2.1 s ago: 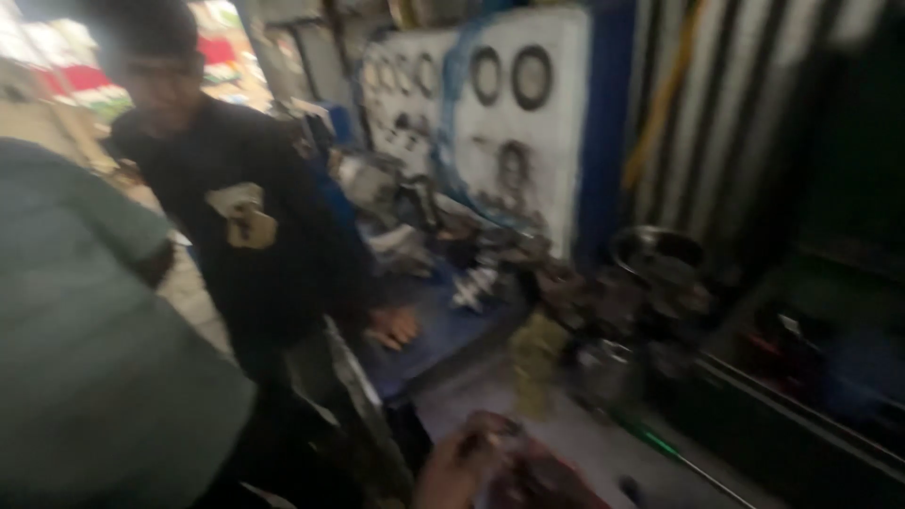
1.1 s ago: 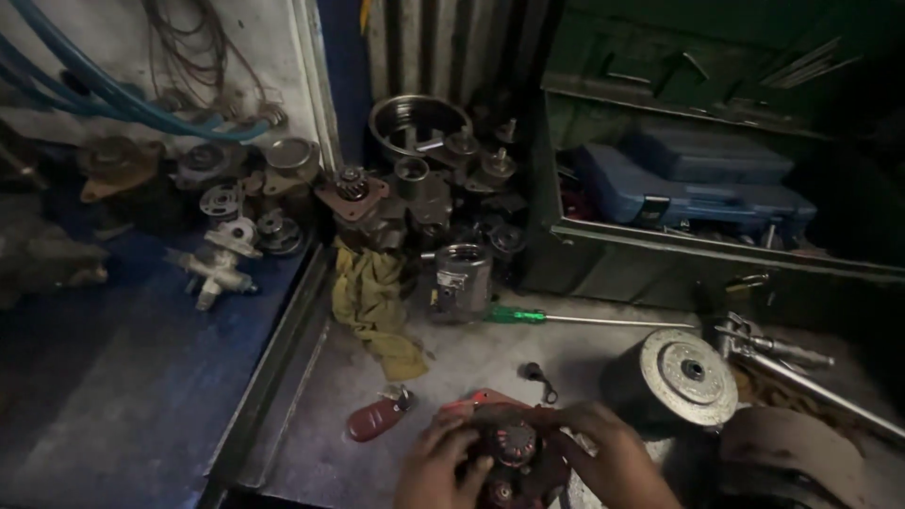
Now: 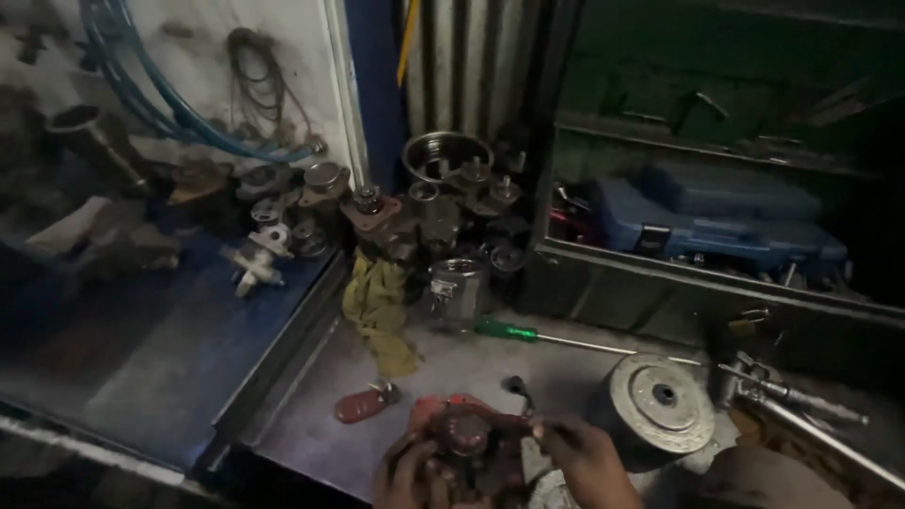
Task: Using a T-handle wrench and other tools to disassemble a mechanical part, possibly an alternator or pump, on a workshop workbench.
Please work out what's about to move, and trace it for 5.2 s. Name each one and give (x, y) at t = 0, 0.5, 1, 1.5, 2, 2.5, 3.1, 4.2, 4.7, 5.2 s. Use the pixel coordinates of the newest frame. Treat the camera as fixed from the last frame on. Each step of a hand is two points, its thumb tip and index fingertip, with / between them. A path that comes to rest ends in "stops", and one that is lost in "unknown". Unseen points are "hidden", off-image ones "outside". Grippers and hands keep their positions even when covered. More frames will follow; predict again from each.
reddish-brown metal pump assembly: (464, 450) (470, 466) (493, 490) (486, 503) (458, 501) outside (455, 492) (428, 499) (428, 499) outside
left hand: (440, 465)/(433, 448) (482, 466)/(434, 457) (494, 494)/(444, 486) (474, 503)/(442, 489) (436, 479)/(435, 458) (445, 501)/(443, 462) (448, 483)/(449, 446) (386, 480)/(378, 468) (132, 356)/(155, 369) (234, 288)/(240, 305)
right hand: (539, 438)/(536, 438) (571, 484)/(555, 478) (558, 501)/(545, 497) outside/(494, 497) outside/(496, 503) outside/(487, 503) (481, 502)/(500, 490) unknown

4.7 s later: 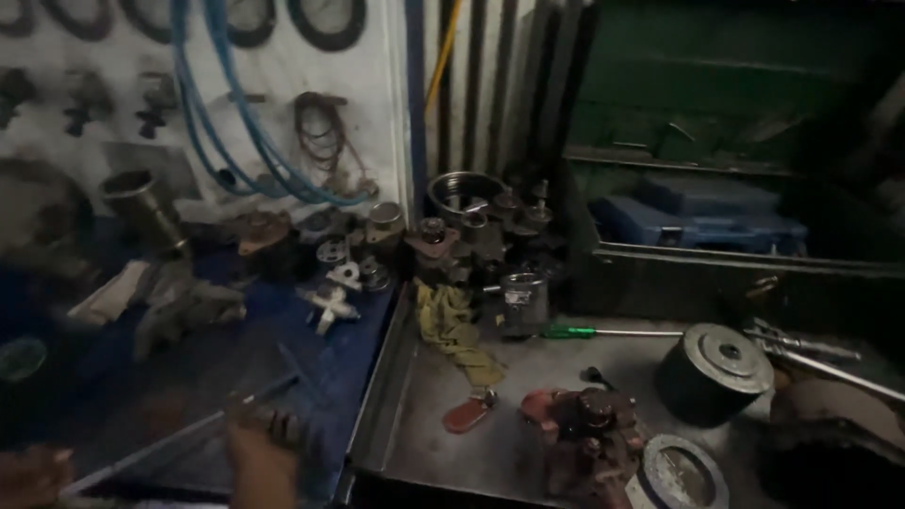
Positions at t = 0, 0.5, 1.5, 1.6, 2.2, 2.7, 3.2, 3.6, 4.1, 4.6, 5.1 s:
reddish-brown metal pump assembly: (591, 441) (604, 460) (653, 460) (653, 460) (653, 460) (609, 444) (616, 454) (614, 452) (631, 443) (628, 449) (628, 439)
blue T-handle wrench: (212, 420) (406, 378) (631, 329) (632, 332) (668, 339) (641, 329) (627, 333) (659, 343) (657, 331) (659, 315) (666, 322)
left hand: (233, 399)/(256, 409) (342, 314)/(342, 331) (614, 280)/(636, 290) (626, 288)/(644, 289) (657, 395)/(627, 352) (629, 442)/(537, 405) (615, 462)/(567, 407) (616, 446)/(584, 407) (619, 457)/(578, 398) stops

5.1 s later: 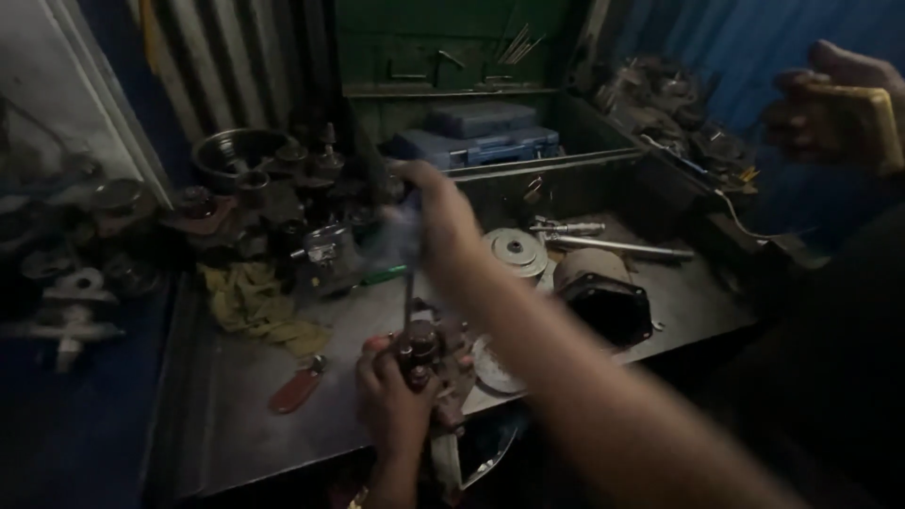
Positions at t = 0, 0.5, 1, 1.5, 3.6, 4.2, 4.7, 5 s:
reddish-brown metal pump assembly: (430, 365) (428, 371) (416, 363) (417, 368) (411, 357) (416, 365) (409, 379) (409, 379)
blue T-handle wrench: (412, 254) (428, 254) (373, 249) (408, 237) (454, 192) (481, 193) (499, 192) (510, 188)
left hand: (435, 382)/(387, 346) (442, 382)/(395, 350) (431, 379)/(380, 347) (426, 380)/(382, 356) (432, 349)/(399, 325) (419, 339)/(407, 334) (382, 324)/(385, 341) (334, 319)/(357, 337)
right hand: (396, 171)/(397, 176) (413, 176)/(431, 128) (364, 186)/(376, 162) (365, 145)/(370, 165) (440, 104)/(442, 120) (491, 100)/(485, 112) (539, 87)/(522, 98) (559, 81)/(549, 91)

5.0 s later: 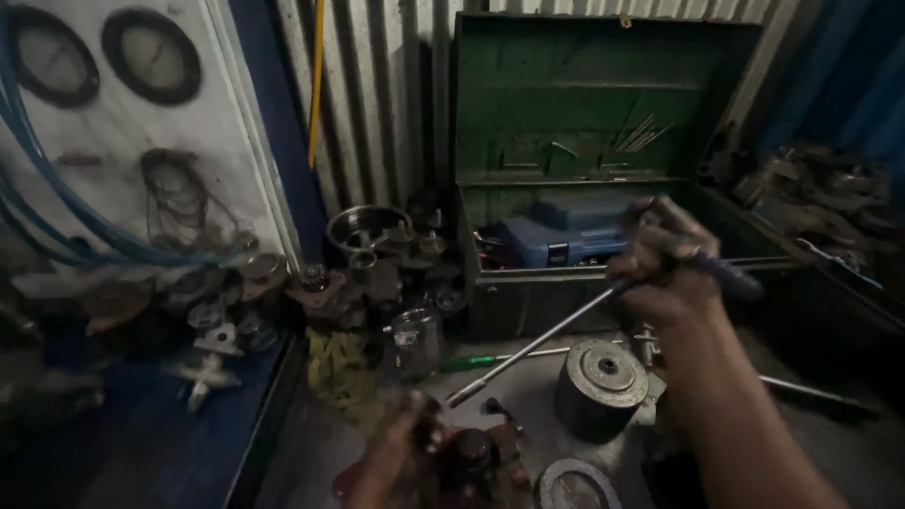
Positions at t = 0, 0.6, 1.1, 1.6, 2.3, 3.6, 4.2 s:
reddish-brown metal pump assembly: (471, 471) (471, 471) (490, 455) (498, 450) (488, 457) (497, 478) (497, 476)
blue T-handle wrench: (601, 300) (597, 347) (556, 340) (560, 307) (511, 347) (528, 379) (549, 370)
small metal bolt: (431, 406) (456, 389) (474, 377) stops
left hand: (411, 391)/(430, 413) (446, 395)/(436, 397) (506, 447)/(485, 426) (515, 446)/(494, 427) (500, 452)/(475, 427) (511, 460)/(485, 423) (522, 469)/(485, 405)
right hand: (668, 198)/(654, 209) (619, 264)/(598, 266) (557, 268)/(537, 274) (526, 277)/(520, 263) (489, 330)/(469, 287) (529, 353)/(530, 331) (550, 292)/(532, 292)

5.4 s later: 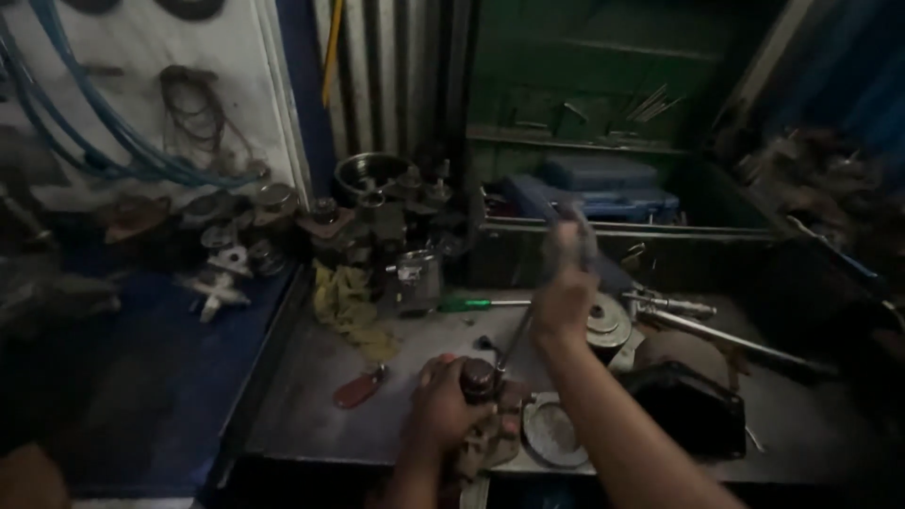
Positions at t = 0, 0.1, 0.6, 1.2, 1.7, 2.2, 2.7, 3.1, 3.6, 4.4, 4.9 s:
reddish-brown metal pump assembly: (481, 407) (479, 411) (473, 412) (479, 416) (479, 411) (478, 421) (481, 410) (473, 408) (464, 398) (481, 402) (478, 402)
blue T-handle wrench: (540, 300) (530, 285) (555, 326) (539, 316) (523, 302) (500, 320) (523, 306) (496, 306) (517, 301) (506, 326) (538, 318)
left hand: (491, 412)/(464, 366) (488, 417)/(462, 366) (489, 437)/(460, 365) (493, 422)/(464, 363) (494, 426)/(462, 362) (486, 425)/(461, 364) (488, 424)/(454, 360) (487, 410)/(422, 379) (483, 403)/(417, 383) (487, 405)/(427, 371) (482, 417)/(426, 369)
right hand: (535, 230)/(530, 218) (554, 211)/(534, 211) (581, 232)/(605, 286) (549, 228)/(573, 278) (498, 280)/(480, 245) (492, 301)/(468, 213) (552, 295)/(530, 216) (493, 279)/(490, 235) (510, 273)/(507, 226) (493, 302)/(470, 290) (527, 265)/(528, 259)

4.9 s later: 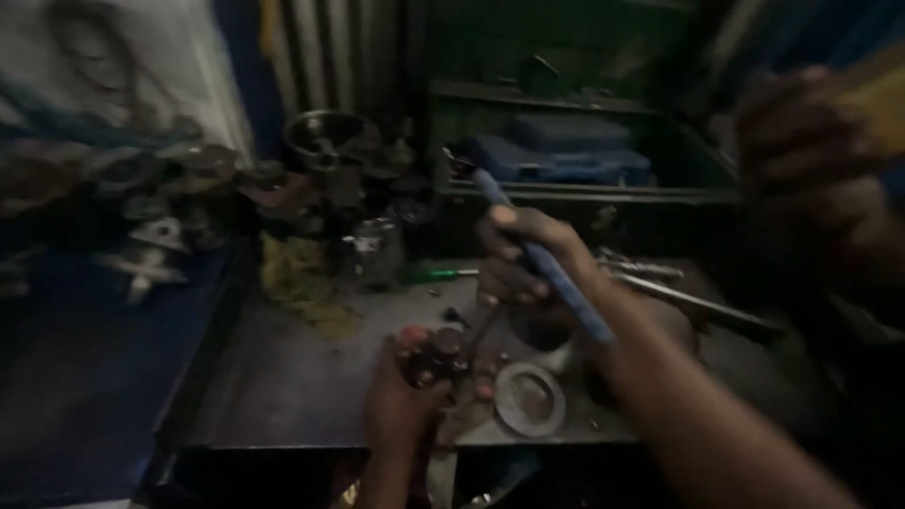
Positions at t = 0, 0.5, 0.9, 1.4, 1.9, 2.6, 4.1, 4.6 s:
reddish-brown metal pump assembly: (450, 370) (464, 384) (461, 375) (463, 371) (458, 377) (451, 389) (456, 370) (459, 365)
blue T-handle wrench: (509, 287) (499, 283) (515, 261) (493, 280) (479, 281) (500, 271) (458, 227) (461, 224)
left hand: (454, 385)/(397, 339) (477, 380)/(447, 335) (477, 380)/(443, 330) (480, 382)/(448, 321) (474, 384)/(445, 332) (477, 395)/(446, 345) (463, 388)/(440, 337) (479, 368)/(412, 338)
right hand: (497, 231)/(499, 225) (502, 231)/(496, 211) (494, 233)/(517, 231) (478, 206)/(485, 194) (472, 231)/(455, 208) (473, 238)/(485, 211) (469, 137)/(463, 140) (477, 142)/(465, 151)

